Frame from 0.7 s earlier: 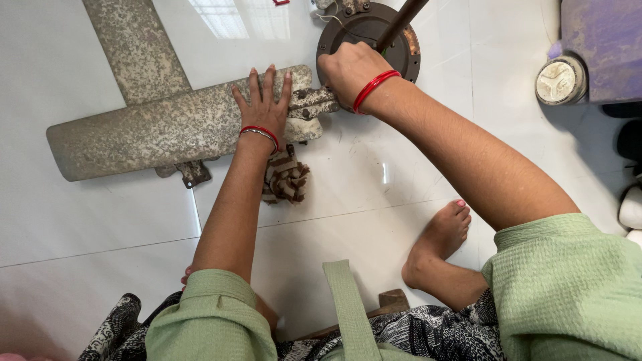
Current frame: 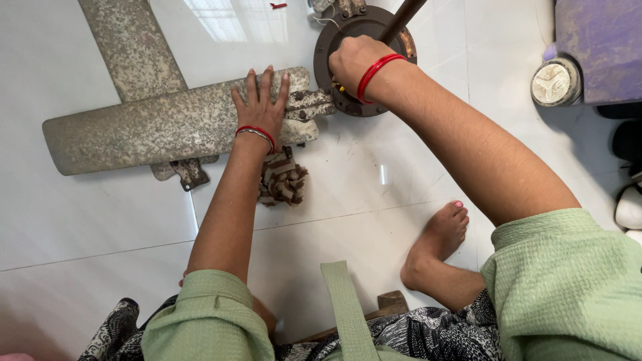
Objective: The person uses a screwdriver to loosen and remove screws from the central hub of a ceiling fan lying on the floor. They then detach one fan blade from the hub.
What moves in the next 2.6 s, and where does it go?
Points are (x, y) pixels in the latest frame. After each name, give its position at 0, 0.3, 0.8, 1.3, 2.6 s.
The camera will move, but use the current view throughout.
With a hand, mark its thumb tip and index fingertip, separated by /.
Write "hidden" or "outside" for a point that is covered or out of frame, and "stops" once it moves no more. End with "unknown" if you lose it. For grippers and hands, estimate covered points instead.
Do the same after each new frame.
right hand: (347, 70)/(353, 73) (340, 71)/(344, 75) (335, 81)/(328, 80) (319, 84)/(303, 82) (333, 71)/(319, 66)

